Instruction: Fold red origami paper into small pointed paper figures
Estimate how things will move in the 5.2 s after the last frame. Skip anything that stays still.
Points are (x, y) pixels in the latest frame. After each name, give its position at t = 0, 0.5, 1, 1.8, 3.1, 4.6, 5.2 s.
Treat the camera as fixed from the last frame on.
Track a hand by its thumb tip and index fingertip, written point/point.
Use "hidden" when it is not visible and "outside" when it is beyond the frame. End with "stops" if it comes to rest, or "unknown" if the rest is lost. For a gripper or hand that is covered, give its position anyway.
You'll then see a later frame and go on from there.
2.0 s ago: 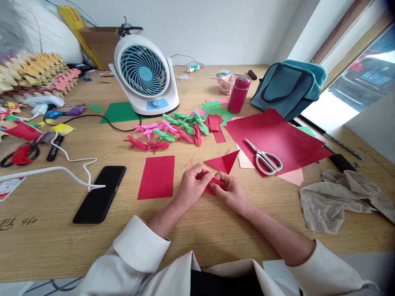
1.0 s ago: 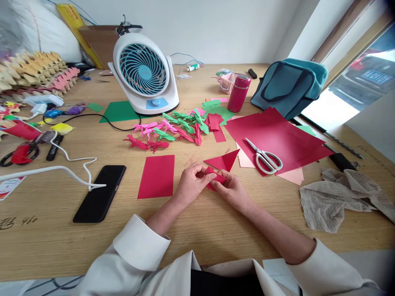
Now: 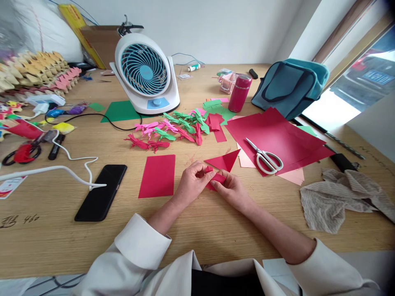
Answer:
small folded red origami paper: (214, 178) (212, 180) (210, 172) (216, 166) (212, 169) stops
left hand: (213, 171)/(210, 176) (210, 167)/(209, 177) (208, 165)/(202, 174) (213, 169)/(208, 165) (216, 174)/(212, 167) (215, 176)/(214, 173) (219, 178)/(215, 175)
right hand: (211, 181)/(211, 181) (210, 182)/(213, 185) (210, 182)/(213, 183) (223, 172)/(224, 171) (223, 176)/(219, 177) (220, 176)/(222, 175) (219, 174)/(222, 175)

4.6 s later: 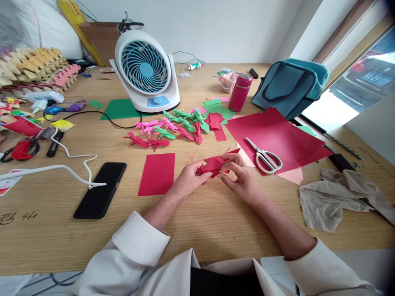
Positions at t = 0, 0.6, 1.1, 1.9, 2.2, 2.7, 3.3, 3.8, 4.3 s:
small folded red origami paper: (212, 167) (212, 167) (212, 166) (211, 167) (211, 167) (210, 169) (211, 180) stops
left hand: (214, 174)/(213, 172) (219, 176)/(214, 174) (217, 173)/(215, 172) (216, 172)/(215, 172) (216, 173)/(215, 173) (215, 174)/(215, 169) (215, 187)/(217, 182) (211, 185)/(215, 183) (209, 182)/(218, 172)
right hand: (220, 174)/(221, 173) (218, 173)/(221, 173) (219, 172)/(222, 174) (219, 170)/(221, 175) (219, 170)/(223, 175) (216, 172)/(220, 176) (219, 184)/(214, 176) (220, 182)/(217, 179) (220, 181)/(216, 185)

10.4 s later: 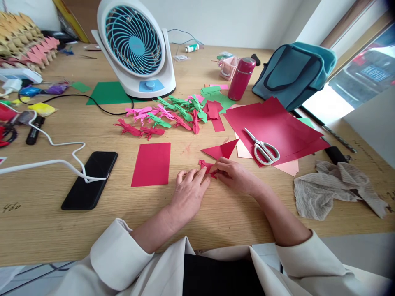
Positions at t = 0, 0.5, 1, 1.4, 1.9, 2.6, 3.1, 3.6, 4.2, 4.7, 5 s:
left hand: (202, 185)/(210, 178) (203, 187)/(210, 177) (205, 189)/(209, 176) (204, 187)/(206, 174) (201, 182)/(205, 171) (199, 168)/(200, 160) (206, 162)/(203, 168) (208, 165)/(201, 171) (206, 163)/(204, 167) (207, 166)/(204, 164) (202, 167)/(204, 166)
right hand: (217, 174)/(210, 174) (217, 174)/(210, 175) (216, 174)/(209, 173) (218, 174)/(211, 175) (211, 173)/(210, 164) (211, 166)/(214, 169) (213, 164)/(215, 167) (211, 164)/(216, 167) (215, 169)/(210, 167) (214, 173)/(208, 168) (209, 178)/(204, 171)

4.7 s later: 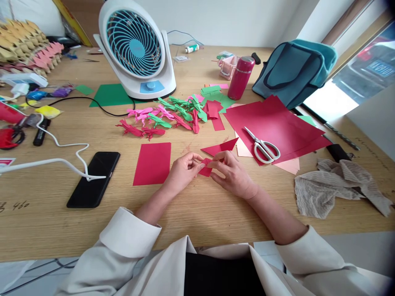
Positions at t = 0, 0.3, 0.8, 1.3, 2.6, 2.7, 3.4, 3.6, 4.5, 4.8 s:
left hand: (206, 165)/(203, 163) (202, 166)/(204, 165) (199, 170)/(202, 175) (200, 178)/(205, 177) (195, 173)/(202, 174) (195, 173)/(201, 174) (193, 178)/(198, 178) (191, 178)/(196, 179) (186, 181)/(197, 180) (192, 180)/(199, 181)
right hand: (213, 171)/(207, 167) (209, 177)/(203, 170) (207, 178)/(205, 174) (206, 179)/(207, 175) (211, 172)/(207, 173) (211, 172)/(207, 173) (206, 178)/(205, 176) (207, 179)/(206, 177) (209, 180)/(209, 183) (210, 178)/(210, 181)

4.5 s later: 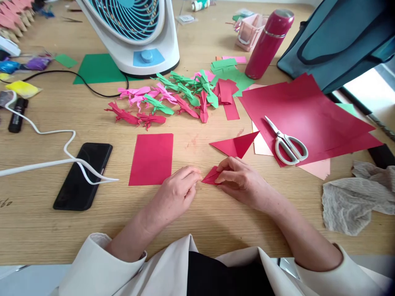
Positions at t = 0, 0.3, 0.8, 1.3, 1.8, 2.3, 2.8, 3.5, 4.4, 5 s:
small folded red origami paper: (212, 176) (211, 175) (212, 176) (212, 175) (212, 175) (212, 176) (212, 177) (216, 175) (217, 175) (217, 169)
left hand: (191, 184)/(205, 183) (198, 183)/(206, 185) (204, 181)/(206, 185) (203, 181)/(204, 185) (195, 190)/(211, 182) (198, 196)/(209, 184) (198, 197)/(211, 185) (199, 196)/(212, 185) (202, 193)/(220, 181) (213, 174)/(214, 171)
right hand: (219, 185)/(219, 188) (221, 181)/(220, 185) (219, 178)/(221, 183) (219, 177)/(221, 182) (218, 176)/(220, 180) (219, 176)/(220, 180) (222, 175)/(220, 178) (225, 179)/(217, 175) (232, 173)/(220, 173) (230, 169)/(222, 169)

